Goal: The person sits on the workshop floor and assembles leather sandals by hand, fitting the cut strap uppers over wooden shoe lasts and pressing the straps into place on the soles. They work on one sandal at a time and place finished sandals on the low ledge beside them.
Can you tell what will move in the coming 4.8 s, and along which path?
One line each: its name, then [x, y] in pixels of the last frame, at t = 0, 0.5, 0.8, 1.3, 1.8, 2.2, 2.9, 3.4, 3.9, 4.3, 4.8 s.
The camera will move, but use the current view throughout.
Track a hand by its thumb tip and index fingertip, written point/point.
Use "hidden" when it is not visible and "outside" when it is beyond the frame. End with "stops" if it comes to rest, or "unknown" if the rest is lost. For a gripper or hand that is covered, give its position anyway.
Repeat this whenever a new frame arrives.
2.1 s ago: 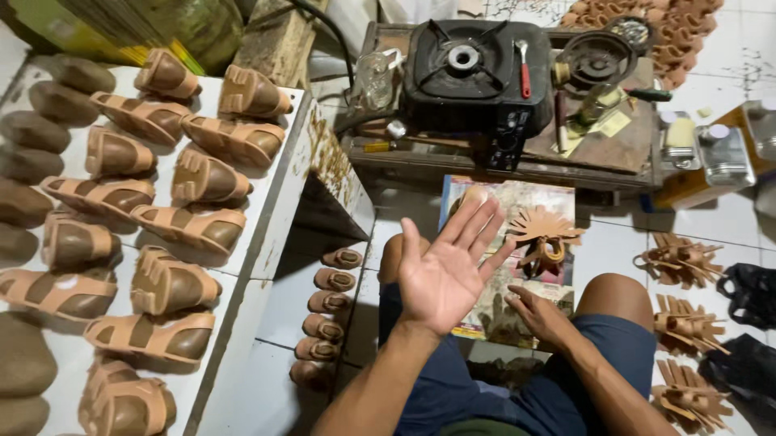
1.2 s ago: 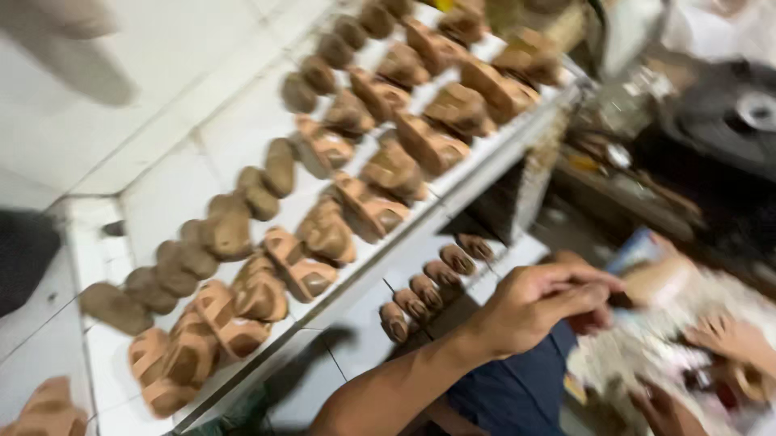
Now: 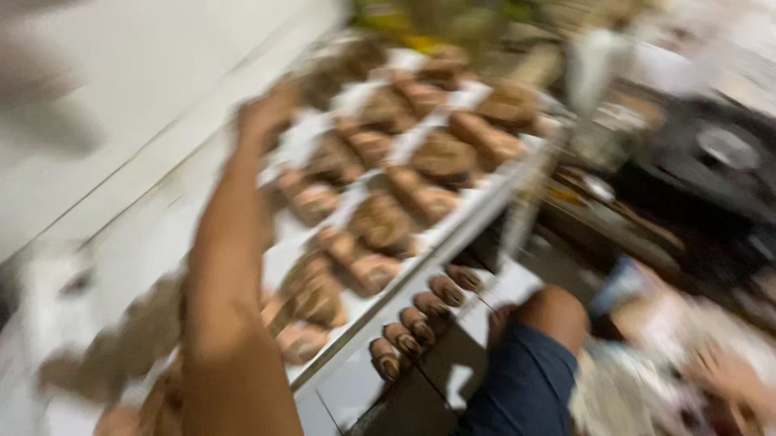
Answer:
light brown wooden shoe last: [283, 99] outside outside outside outside outside outside outside outside outside outside
olive brown wooden shoe last: [252, 116] [627, 391] [646, 425] [634, 425] [634, 425] [634, 425] [634, 425] [634, 425] [634, 425] hidden hidden
tan oval insole: [649, 317] [649, 317] [649, 317] [651, 322] [647, 348] [655, 389] outside outside outside outside [668, 411]
left hand: [300, 91]/[292, 92] outside outside [695, 325]/[693, 316] [687, 363]/[696, 362] outside/[697, 412] outside outside outside outside outside/[742, 408]
right hand: [610, 372]/[621, 344] outside/[676, 418] outside outside outside outside outside outside outside outside outside

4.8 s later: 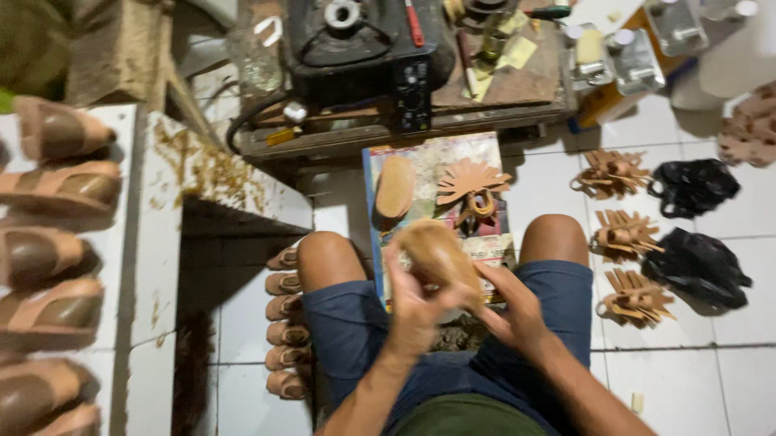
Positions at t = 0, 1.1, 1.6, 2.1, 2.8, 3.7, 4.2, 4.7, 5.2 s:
light brown wooden shoe last: [441, 260] [501, 235] [475, 199] [514, 277] [422, 273] [436, 312] [454, 347] [457, 369] [463, 430]
tan oval insole: [430, 245] hidden hidden [509, 252] [411, 267] hidden hidden hidden hidden
tan leather strap upper: [473, 189] [476, 181] [589, 174] [530, 240] [527, 269] [433, 275] [458, 295] [462, 328] [464, 401]
left hand: [462, 295]/[412, 231] [494, 260]/[513, 211] [492, 215]/[463, 173] [550, 336]/[490, 230] [429, 287]/[393, 241] [436, 317]/[444, 302] [470, 369]/[467, 323] [475, 394]/[460, 325] outside/[481, 399]
right hand: [473, 295]/[483, 258] [512, 179]/[504, 184] [598, 205]/[603, 207] [519, 308]/[551, 277] [534, 299]/[550, 278] [461, 343]/[472, 335] [484, 339]/[519, 304] [479, 344]/[479, 335] [480, 407]/[492, 382]

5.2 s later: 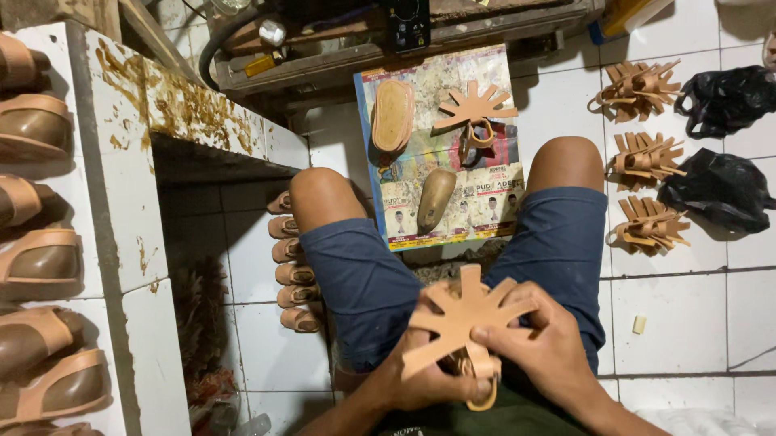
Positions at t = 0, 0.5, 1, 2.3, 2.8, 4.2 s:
light brown wooden shoe last: [466, 354] [456, 390] [459, 381] [454, 384] [456, 391] [440, 421]
tan leather strap upper: [468, 327] [459, 364] [458, 357] [453, 363] [453, 370] [435, 410]
left hand: [485, 390]/[484, 323] outside/[458, 367] [447, 376]/[444, 338] [446, 385]/[442, 341] [443, 392]/[435, 349] [424, 435]/[427, 372]
right hand: [483, 332]/[497, 307] [468, 373]/[467, 354] [471, 368]/[464, 346] [465, 377]/[457, 357] [468, 385]/[456, 324] [468, 403]/[429, 356]

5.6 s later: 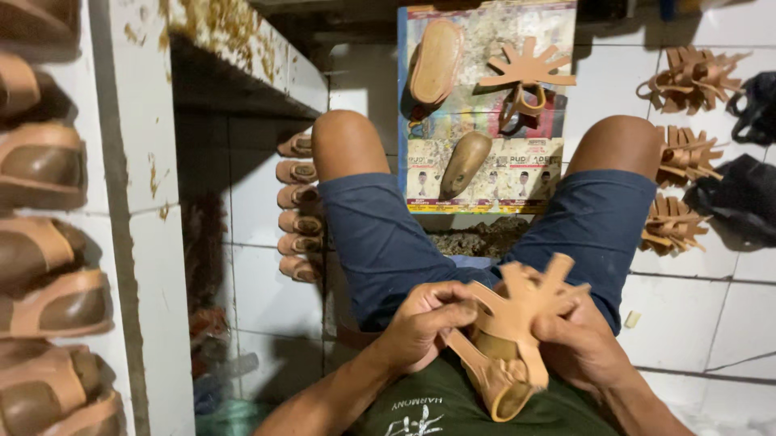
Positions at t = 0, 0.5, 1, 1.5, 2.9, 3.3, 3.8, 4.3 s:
light brown wooden shoe last: [507, 351] [508, 354] [517, 356] [497, 352] [493, 371] [488, 380] [499, 390] [496, 392]
tan leather strap upper: [519, 329] [515, 338] [530, 346] [501, 329] [495, 353] [490, 366] [505, 387] [497, 387]
left hand: [468, 311]/[478, 305] [472, 316]/[481, 315] [488, 324]/[492, 327] [470, 317]/[483, 311] [488, 350]/[475, 298] [485, 364]/[473, 322] [500, 381]/[485, 342] [489, 382]/[480, 343]
right hand: [541, 320]/[513, 281] [544, 331]/[515, 288] [559, 352]/[525, 312] [530, 335]/[503, 294] [503, 368]/[488, 278] [494, 383]/[477, 305] [513, 328]/[519, 332] [492, 322]/[494, 330]

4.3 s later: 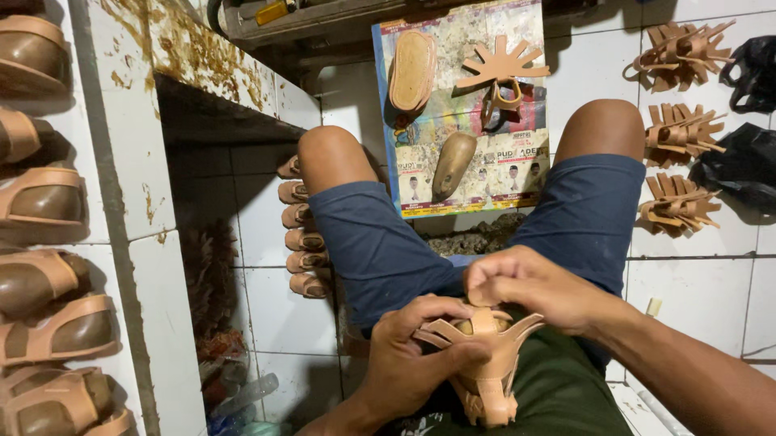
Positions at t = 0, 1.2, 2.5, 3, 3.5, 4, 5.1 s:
light brown wooden shoe last: [485, 361] [487, 374] [488, 383] [486, 384] [482, 387] [479, 390] [456, 367]
tan leather strap upper: [487, 357] [489, 378] [491, 380] [487, 379] [486, 384] [479, 393] [455, 360]
left hand: [477, 351]/[466, 315] [493, 401]/[472, 355] [490, 384]/[473, 351] [485, 390]/[470, 348] [485, 399]/[464, 352] [482, 416]/[464, 362] [438, 355]/[435, 318]
right hand: [478, 295]/[482, 305] [532, 346]/[504, 346] [491, 320]/[508, 317] [481, 320]/[486, 325] [523, 361]/[495, 331] [517, 387]/[491, 367] [508, 339]/[472, 300]

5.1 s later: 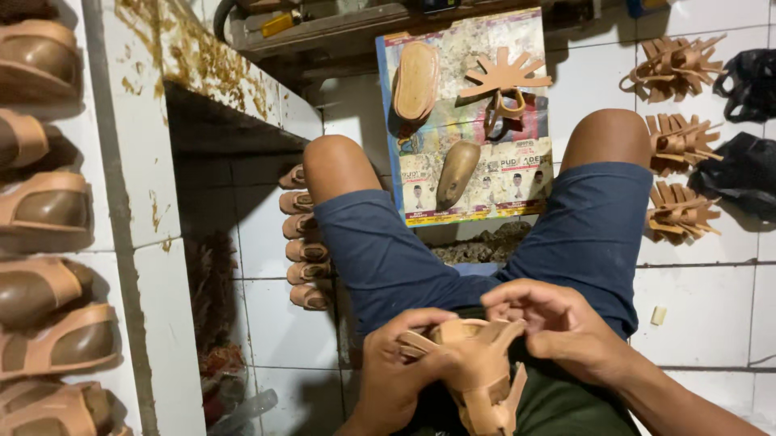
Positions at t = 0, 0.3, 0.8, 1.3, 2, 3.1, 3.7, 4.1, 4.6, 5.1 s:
light brown wooden shoe last: [478, 373] [475, 375] [479, 385] [485, 399] [490, 386] [513, 381] [507, 365] [503, 378] [515, 375] [460, 223]
tan leather strap upper: [477, 366] [473, 369] [477, 379] [486, 394] [487, 379] [513, 375] [505, 359] [502, 374] [513, 369] [451, 216]
left hand: [459, 360]/[453, 323] [447, 361]/[441, 323] [455, 375]/[449, 331] [467, 394]/[460, 344] [478, 381]/[470, 335] [478, 345]/[482, 347] [480, 337]/[486, 311] [476, 339]/[478, 345] [484, 330]/[503, 284] [436, 221]/[446, 201]
right hand: [534, 342]/[491, 303] [501, 322]/[488, 329] [504, 333]/[501, 346] [502, 355]/[428, 300] [502, 331]/[507, 343] [545, 367]/[519, 318] [534, 357]/[514, 277] [526, 382]/[498, 270] [538, 381]/[516, 263] [487, 288]/[513, 205]

